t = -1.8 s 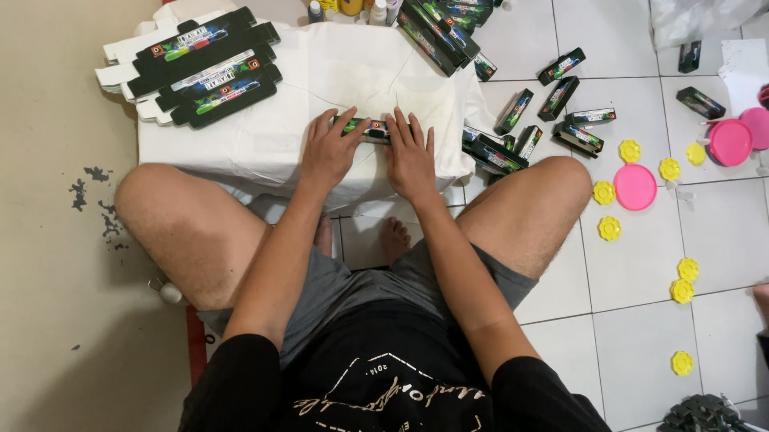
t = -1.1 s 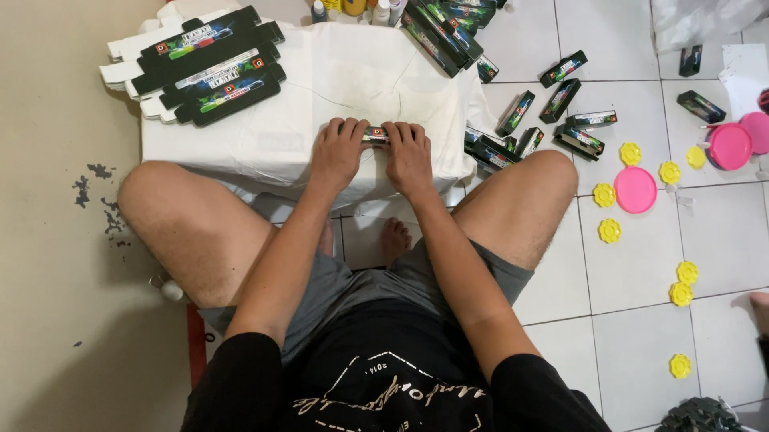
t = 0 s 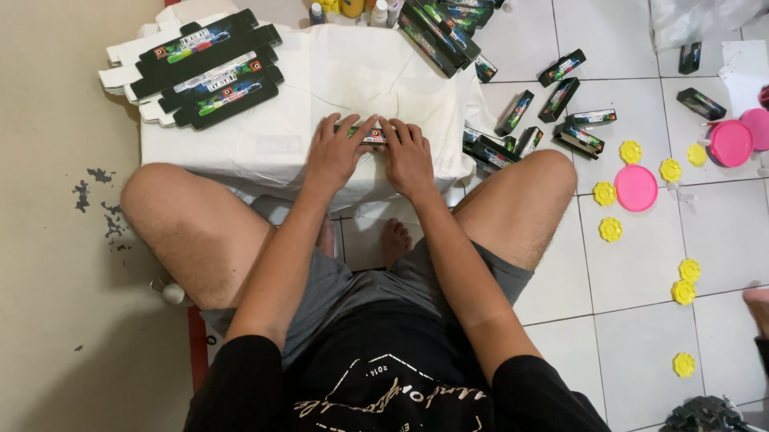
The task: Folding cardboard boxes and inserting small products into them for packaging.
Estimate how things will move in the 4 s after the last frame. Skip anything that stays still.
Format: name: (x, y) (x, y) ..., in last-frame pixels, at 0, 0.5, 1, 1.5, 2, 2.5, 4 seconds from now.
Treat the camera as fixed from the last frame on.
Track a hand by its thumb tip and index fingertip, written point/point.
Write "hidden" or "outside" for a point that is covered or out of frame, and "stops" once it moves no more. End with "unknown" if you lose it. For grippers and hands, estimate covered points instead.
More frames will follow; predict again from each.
folded black printed carton: (371, 134) (372, 136) (370, 133) (382, 133) (414, 138) (557, 143) (557, 143)
left hand: (372, 146)/(374, 116) (371, 143)/(373, 118) (344, 134)/(348, 112) (358, 147)/(340, 105) (327, 136)/(334, 102) (321, 124)/(327, 107) (248, 103)/(253, 102)
right hand: (380, 148)/(380, 118) (385, 147)/(380, 124) (399, 145)/(394, 123) (413, 143)/(410, 118) (359, 175)/(358, 144) (359, 175)/(364, 145) (373, 166)/(364, 158)

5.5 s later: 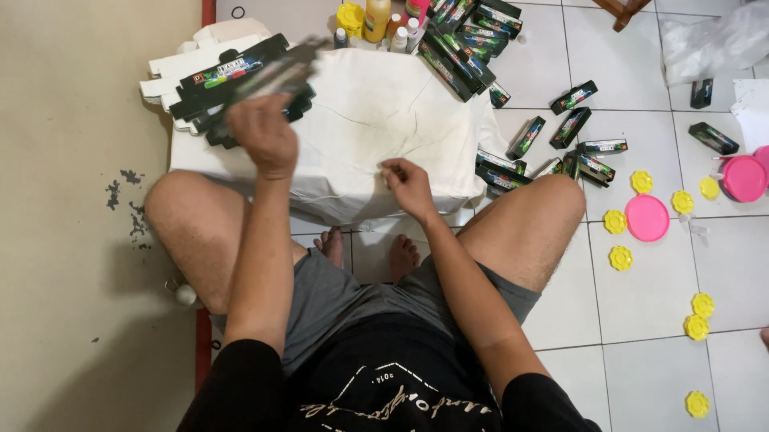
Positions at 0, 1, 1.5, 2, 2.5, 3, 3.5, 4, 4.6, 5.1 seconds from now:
black printed carton blank with white inside: (267, 86) (403, 141) (407, 147) (410, 153) (411, 157) (402, 165) (403, 171) (407, 166) (412, 164) (404, 171)
left hand: (277, 103)/(290, 94) (387, 178)/(391, 148) (379, 161)/(366, 133) (380, 167)/(377, 128) (381, 157)/(375, 121) (376, 149)/(385, 135) (382, 154)/(385, 154) (395, 185)/(398, 154) (403, 182)/(393, 154) (380, 154)/(375, 154)
right hand: (385, 173)/(383, 166) (382, 155)/(393, 128) (433, 153)/(461, 130) (422, 172)/(431, 144) (392, 168)/(390, 158) (416, 143)/(414, 127) (425, 148)/(421, 150) (412, 185)/(402, 151) (424, 166)/(440, 137) (419, 163)/(426, 127)

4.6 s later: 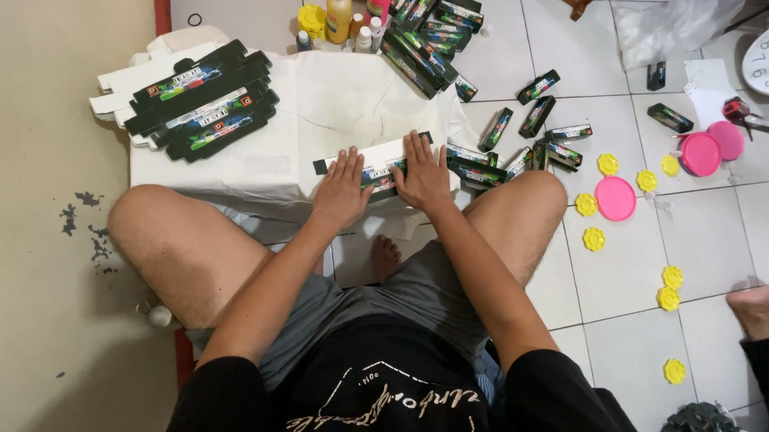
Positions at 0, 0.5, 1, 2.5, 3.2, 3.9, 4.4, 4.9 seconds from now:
black printed carton blank with white inside: (380, 167) (373, 174) (375, 144) (369, 138) (369, 137) (374, 138) stops
left hand: (372, 185)/(361, 158) (347, 158)/(342, 159) (351, 154)/(344, 139) (354, 170)/(348, 168) (349, 163)/(344, 164) (356, 165)/(357, 163) (363, 192)/(365, 160) (358, 190)/(366, 160)
right hand: (393, 167)/(407, 137) (387, 165)/(391, 128) (401, 143)/(423, 133) (382, 177)/(384, 171) (378, 176)/(380, 176) (379, 180)/(369, 177) (368, 208)/(368, 170) (365, 213)/(370, 169)

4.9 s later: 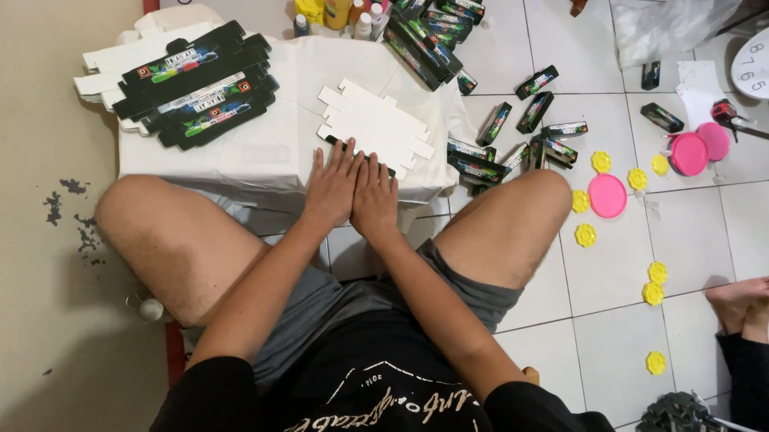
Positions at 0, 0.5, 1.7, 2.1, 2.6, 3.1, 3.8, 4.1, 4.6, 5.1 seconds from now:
left hand: (352, 183)/(362, 152) (351, 188)/(360, 152) (362, 185)/(368, 157) (366, 187)/(358, 150) (360, 172)/(329, 134) (338, 154)/(346, 140) (353, 166)/(353, 157) (353, 162)/(351, 158) (352, 157)/(350, 157) (349, 148)/(345, 152)
right hand: (358, 207)/(366, 162) (360, 200)/(366, 158) (370, 206)/(372, 159) (375, 201)/(373, 160) (379, 205)/(373, 159) (377, 181)/(371, 163) (369, 175)/(375, 165) (379, 166)/(375, 164) (380, 164)/(378, 165) (380, 164)/(383, 163)

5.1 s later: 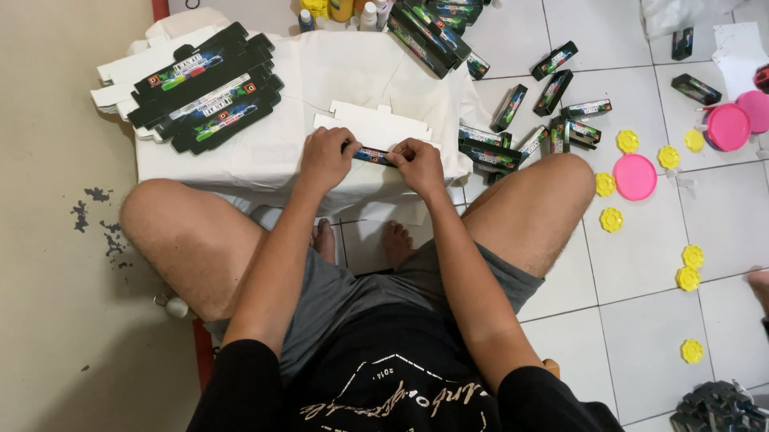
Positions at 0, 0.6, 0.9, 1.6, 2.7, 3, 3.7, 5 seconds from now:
left hand: (357, 143)/(354, 148) (363, 140)/(354, 142) (381, 173)/(369, 145) (364, 170)/(335, 130) (355, 174)/(349, 139) (362, 170)/(349, 138) (354, 158)/(355, 150) (361, 157)/(360, 154)
right hand: (390, 158)/(393, 157) (377, 173)/(372, 150) (363, 191)/(373, 147) (387, 195)/(402, 153) (361, 191)/(354, 143) (381, 197)/(379, 143) (395, 172)/(396, 153) (385, 178)/(393, 178)

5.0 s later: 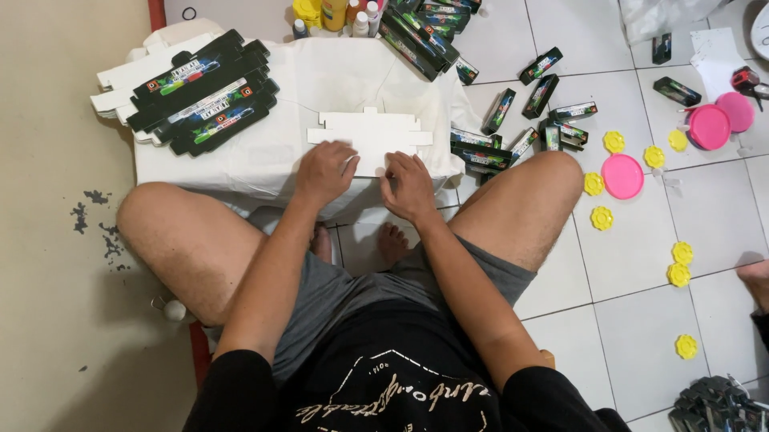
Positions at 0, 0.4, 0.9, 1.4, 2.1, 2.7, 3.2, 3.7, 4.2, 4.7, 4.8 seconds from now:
black printed carton blank with white inside: (369, 142) (371, 140) (361, 124) (366, 137) (368, 142) (372, 135) stops
left hand: (356, 158)/(356, 155) (368, 159)/(356, 146) (364, 166)/(358, 147) (366, 189)/(365, 169) (371, 170)/(368, 162) (372, 170)/(370, 167) (369, 159)/(370, 159) (366, 148)/(360, 153) (356, 143)/(351, 132) (367, 154)/(373, 143) (365, 156)/(370, 145)
right hand: (380, 178)/(389, 179) (383, 174)/(376, 172) (376, 189)/(368, 160) (377, 179)/(382, 165) (378, 176)/(376, 167) (382, 169)/(379, 163) (385, 161)/(382, 161) (390, 149)/(381, 148) (382, 146)/(386, 150) (375, 152)/(379, 147) (376, 152)/(378, 145)

